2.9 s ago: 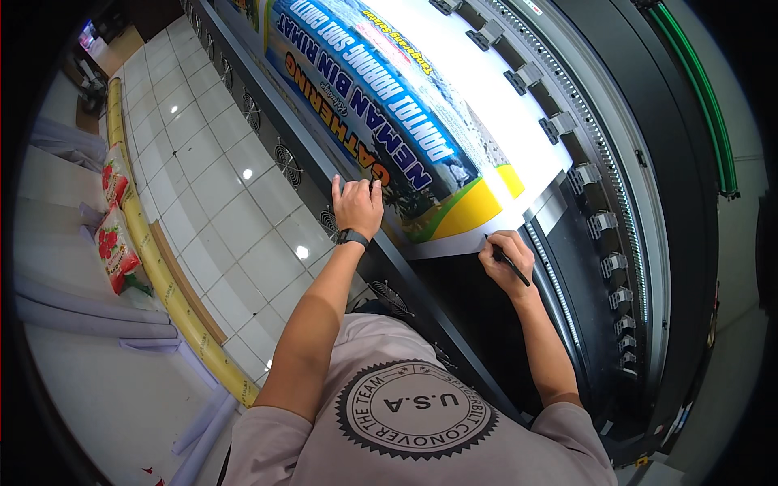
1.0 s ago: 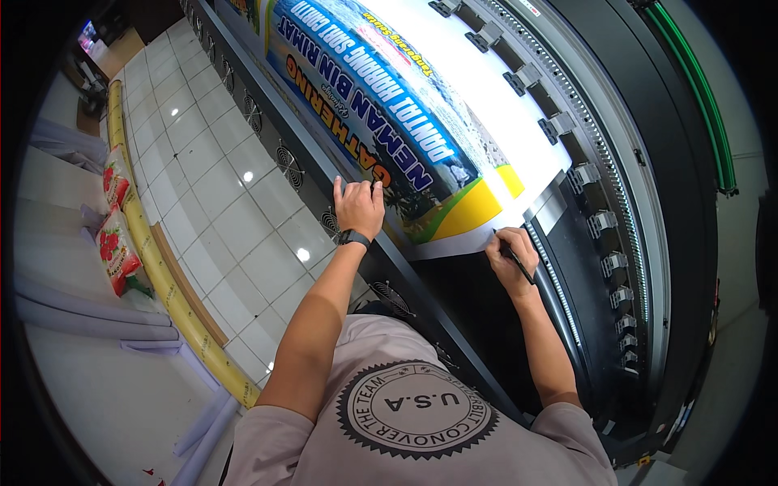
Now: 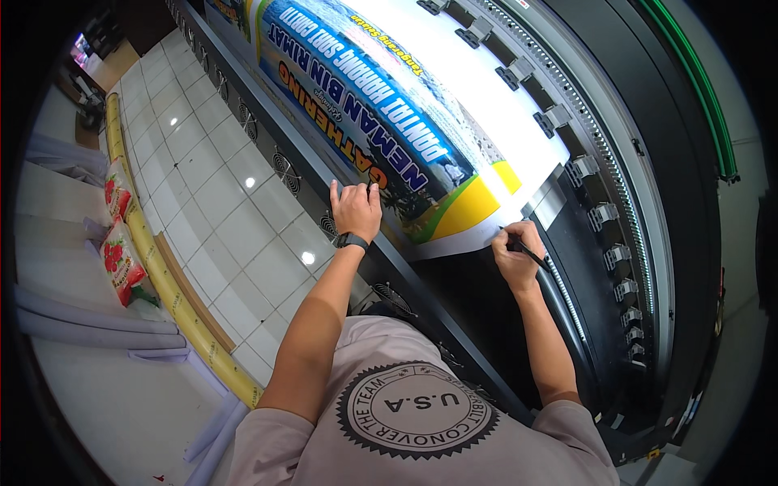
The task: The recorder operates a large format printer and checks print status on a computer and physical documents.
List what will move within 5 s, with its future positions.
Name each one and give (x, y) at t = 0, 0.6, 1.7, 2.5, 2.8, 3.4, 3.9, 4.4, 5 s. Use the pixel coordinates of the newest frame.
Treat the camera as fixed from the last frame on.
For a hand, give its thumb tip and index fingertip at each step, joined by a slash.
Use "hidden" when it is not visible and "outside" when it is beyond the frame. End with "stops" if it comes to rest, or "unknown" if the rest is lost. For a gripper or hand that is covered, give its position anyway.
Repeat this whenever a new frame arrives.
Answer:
black marker pen: (525, 250) (526, 246) (537, 249) (535, 462) (526, 482) outside outside stops
right hand: (503, 230)/(509, 232) (504, 226)/(510, 227) (516, 226)/(518, 232) (541, 457)/(534, 448) (532, 481)/(538, 473) outside outside outside outside

